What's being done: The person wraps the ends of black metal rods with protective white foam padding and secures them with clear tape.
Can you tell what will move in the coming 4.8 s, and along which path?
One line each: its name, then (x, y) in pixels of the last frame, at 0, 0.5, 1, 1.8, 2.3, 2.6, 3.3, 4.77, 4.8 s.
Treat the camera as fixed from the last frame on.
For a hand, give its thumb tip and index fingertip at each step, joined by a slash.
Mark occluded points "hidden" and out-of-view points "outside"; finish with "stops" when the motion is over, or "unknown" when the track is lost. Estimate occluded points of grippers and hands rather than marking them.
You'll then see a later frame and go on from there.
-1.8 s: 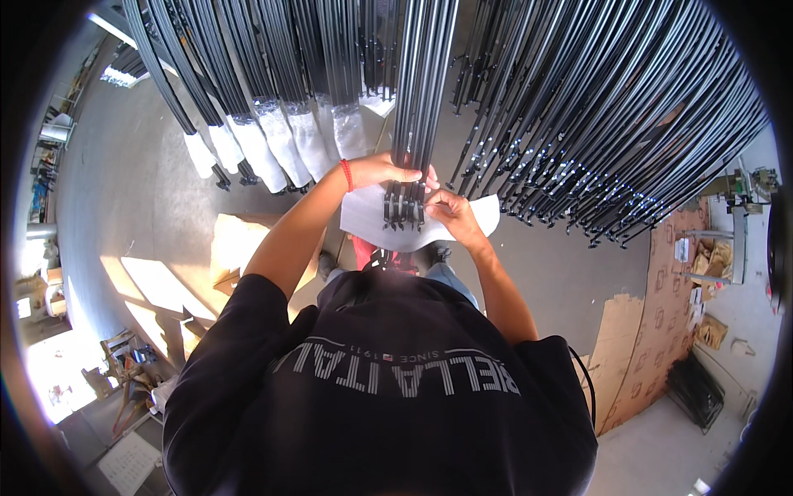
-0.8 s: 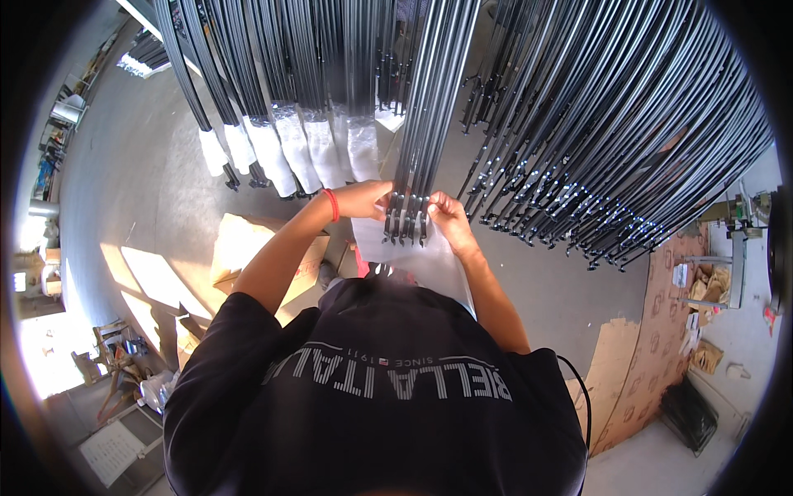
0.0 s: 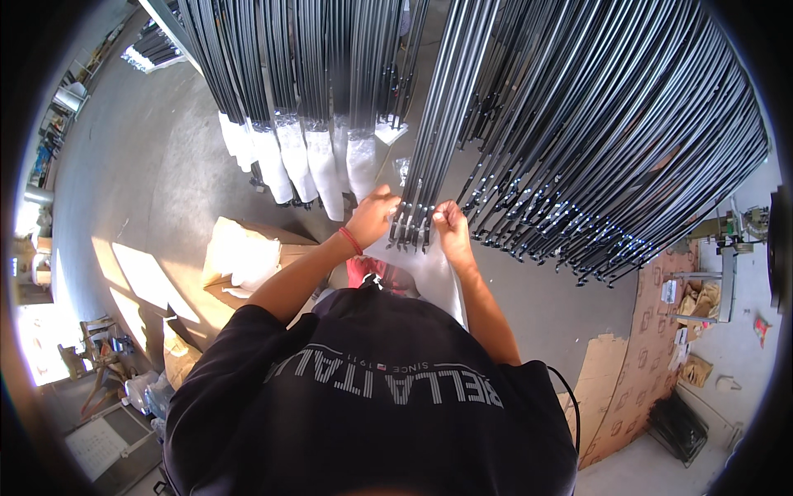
bundle of black metal rods: (444, 112) (446, 106) (448, 101) (444, 113) (440, 115) (442, 117) (440, 126) (450, 131) (449, 131)
white foam sheet: (419, 260) (421, 259) (422, 257) (419, 254) (412, 253) (416, 255) (418, 263) (434, 256) (434, 256)
left hand: (390, 209)/(392, 206) (388, 209)/(393, 209) (389, 213)/(391, 210) (438, 165)/(445, 163) (435, 165)/(443, 163) (437, 167)/(445, 166) (389, 228)/(391, 210) (425, 231)/(427, 216) (423, 229)/(428, 219)
right hand: (435, 213)/(437, 216) (436, 213)/(439, 214) (439, 208)/(442, 208) (429, 222)/(432, 218) (430, 212)/(431, 217) (429, 213)/(429, 213) (410, 208)/(400, 211) (426, 208)/(422, 203) (427, 211)/(424, 202)

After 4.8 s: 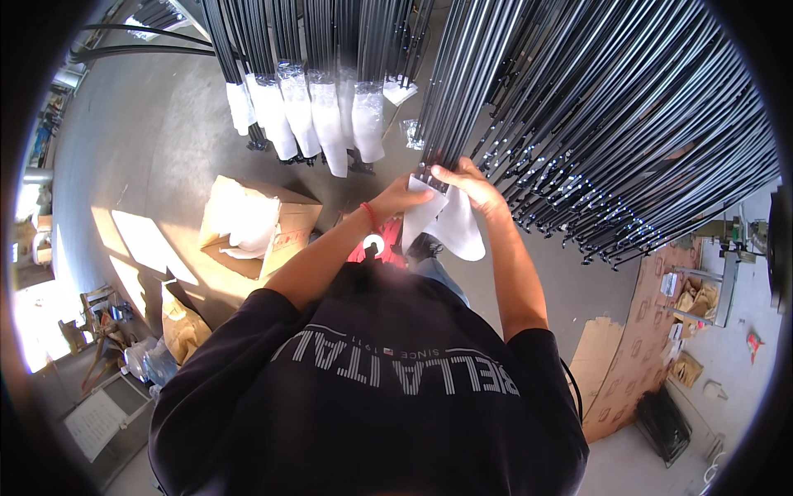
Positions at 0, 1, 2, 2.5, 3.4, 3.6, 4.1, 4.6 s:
white foam sheet: (440, 218) (443, 218) (429, 219) (416, 217) (444, 220) (433, 218) (446, 214) (455, 214)
left hand: (430, 189)/(435, 179) (411, 179)/(413, 176) (389, 175)/(392, 174) (377, 174)/(379, 170) (439, 176)/(443, 172) (436, 169)/(444, 166) (449, 169)/(452, 165) (448, 170)/(450, 164)
right hand: (436, 169)/(432, 161) (431, 169)/(426, 164) (427, 176)/(414, 177) (428, 177)/(413, 177) (448, 195)/(449, 183) (438, 195)/(441, 188) (453, 182)/(452, 183) (454, 174)/(454, 174)

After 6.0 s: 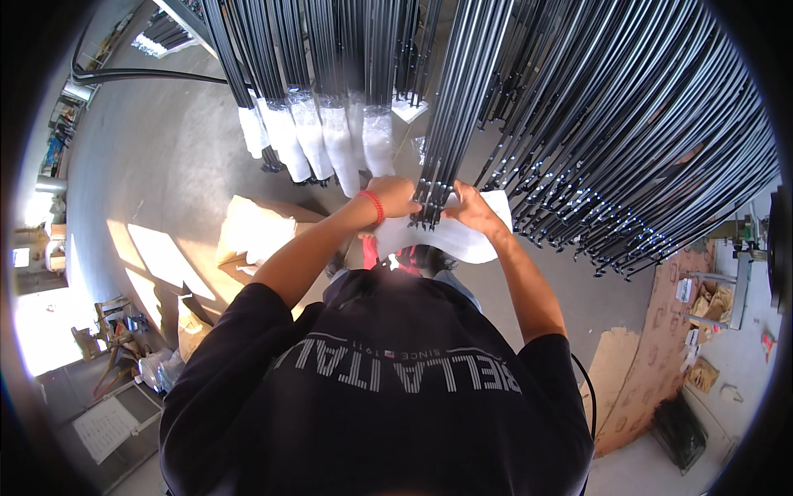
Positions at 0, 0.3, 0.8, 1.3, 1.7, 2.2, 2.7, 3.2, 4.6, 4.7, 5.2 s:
bundle of black metal rods: (458, 102) (458, 107) (459, 116) (453, 119) (455, 121) (459, 120) (454, 110) (450, 111) (460, 116) (457, 116) (461, 107)
white foam sheet: (449, 232) (448, 231) (452, 241) (434, 237) (429, 243) (430, 245) (420, 236) (415, 229) (450, 230) (448, 230) (437, 227)
left hand: (414, 209)/(403, 200) (423, 206)/(418, 210) (442, 221)/(445, 194) (439, 219)/(440, 202) (441, 225)/(444, 210) (447, 220)/(422, 170) (440, 215)/(420, 162) (393, 206)/(387, 183) (449, 207)/(449, 194) (448, 208)/(449, 196) (444, 206)/(445, 187)
right hand: (444, 210)/(440, 181) (446, 208)/(444, 191) (459, 214)/(448, 195) (463, 191)/(466, 182) (442, 182)/(434, 177) (444, 220)/(441, 195) (432, 226)/(435, 189) (428, 221)/(430, 186) (453, 226)/(447, 218) (477, 215)/(467, 212) (469, 187)/(464, 195)

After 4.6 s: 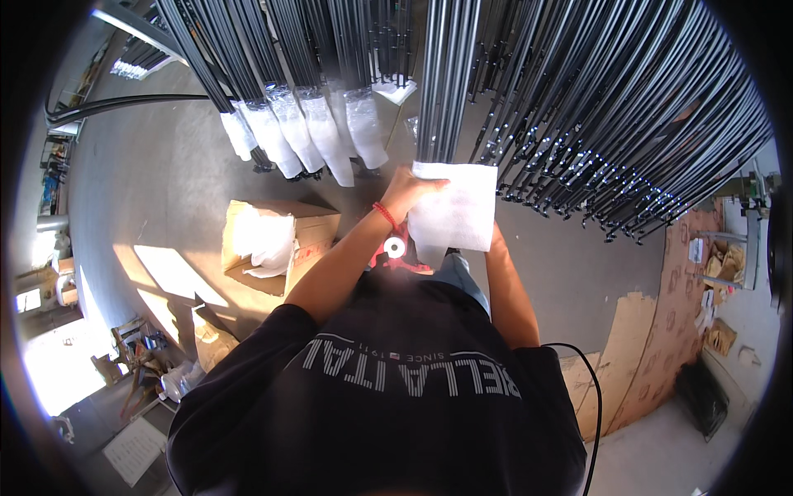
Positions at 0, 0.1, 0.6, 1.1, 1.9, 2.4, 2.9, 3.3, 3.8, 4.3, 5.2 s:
bundle of black metal rods: (445, 89) (442, 89) (445, 78) (434, 64) (450, 94) (384, 112) (393, 91) (426, 55) (435, 41) (422, 47) (421, 73)
white foam sheet: (449, 208) (447, 208) (435, 207) (418, 210) (422, 205) (389, 184) (393, 178) (406, 184) (411, 200) (398, 200) (402, 221)
roll of clear tape: (394, 247) (394, 247) (394, 247) (394, 247) hidden hidden (405, 239) (468, 210) (445, 203) (428, 184) (423, 194)
left hand: (444, 184)/(444, 171) (443, 185)/(443, 173) (439, 184)/(439, 165) (408, 195)/(404, 161) (405, 169)/(407, 161) (377, 150)/(381, 144) (374, 148)/(375, 140) (394, 147)/(393, 138) (395, 153)/(407, 147) (380, 145)/(389, 141) (406, 185)/(409, 162)
right hand: (453, 204)/(445, 196) (476, 190)/(466, 187) (464, 162)/(460, 171) (403, 169)/(394, 171) (424, 169)/(418, 163) (382, 269)/(394, 246) (408, 240)/(421, 246) (486, 245)/(467, 213) (474, 231)/(445, 175) (462, 209)/(432, 161) (435, 212)/(448, 162)

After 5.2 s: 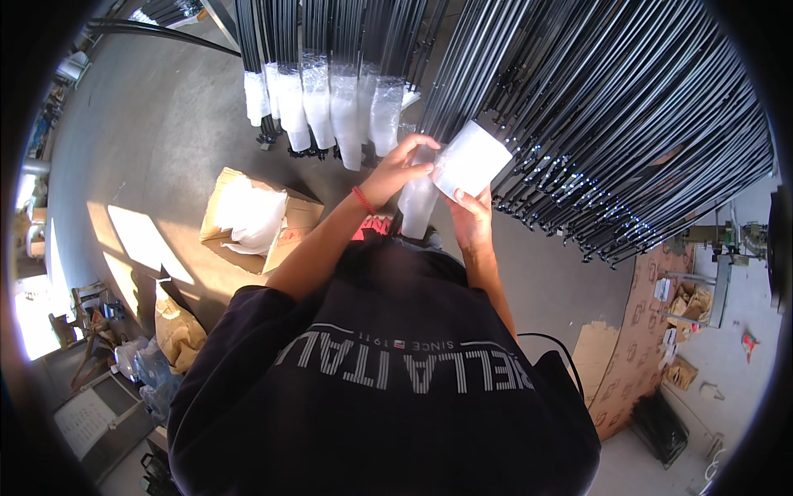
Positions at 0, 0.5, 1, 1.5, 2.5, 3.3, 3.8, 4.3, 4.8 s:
bundle of black metal rods: (468, 72) (491, 61) (501, 54) (504, 48) outside (500, 37) stops
white foam sheet: (418, 201) (434, 199) (435, 210) (432, 204) (436, 178) (391, 192) stops
roll of clear tape: (471, 162) (481, 164) (461, 164) (463, 161) (531, 93) (471, 186) (484, 187) (480, 182) (496, 178)
left hand: (430, 167)/(436, 147) (436, 167)/(436, 157) (441, 150)/(441, 147) (442, 150)/(440, 147) (434, 153)/(444, 153) (430, 175)/(442, 165) (435, 160)/(438, 160) (439, 161)/(441, 164) (425, 137)/(427, 141)
right hand: (459, 192)/(470, 155) (459, 194)/(486, 162) (450, 215)/(493, 164) (484, 187)/(459, 155) (552, 71)/(496, 70) (507, 180)/(473, 161) (519, 187)/(486, 166) (510, 184)/(486, 165) (492, 174)/(513, 164)

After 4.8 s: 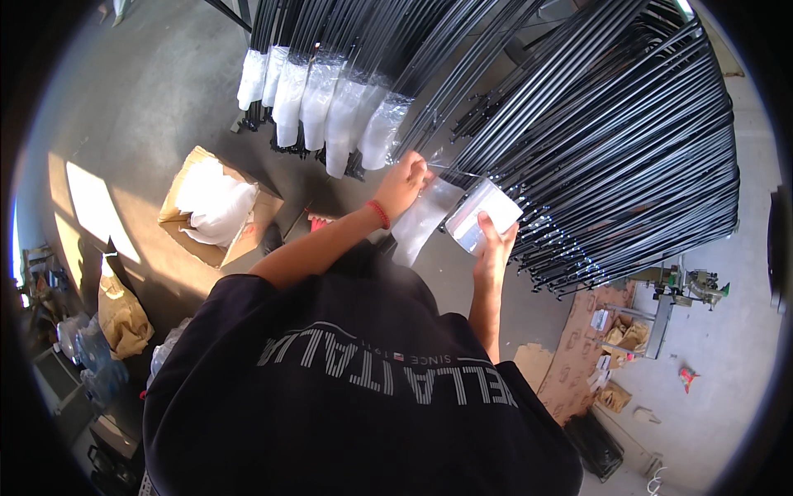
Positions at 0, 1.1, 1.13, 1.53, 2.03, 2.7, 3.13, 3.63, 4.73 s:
bundle of black metal rods: (530, 94) (538, 94) (539, 95) (536, 109) (544, 110) (539, 105) (542, 91) (529, 85) (548, 83)
white foam sheet: (421, 221) (442, 222) (443, 223) (452, 230) (467, 232) (455, 236) (444, 239) (431, 229) (447, 236)
roll of clear tape: (483, 217) (496, 200) (497, 201) (485, 204) (483, 204) (434, 166) (423, 156) (418, 149) (410, 163)
left hand: (424, 165)/(423, 168) (458, 186)/(461, 189) (458, 185)/(459, 188) (452, 207)/(445, 188) (455, 205)/(456, 199) (438, 196)/(439, 196) (430, 188)/(415, 207) (424, 187)/(402, 132) (405, 183)/(408, 155)
right hand: (484, 215)/(500, 206) (479, 198)/(509, 204) (479, 198)/(509, 204) (479, 201)/(489, 187) (484, 198)/(479, 180) (460, 175)/(448, 175) (452, 159)/(436, 162) (442, 152)/(420, 150) (443, 186)/(447, 183)

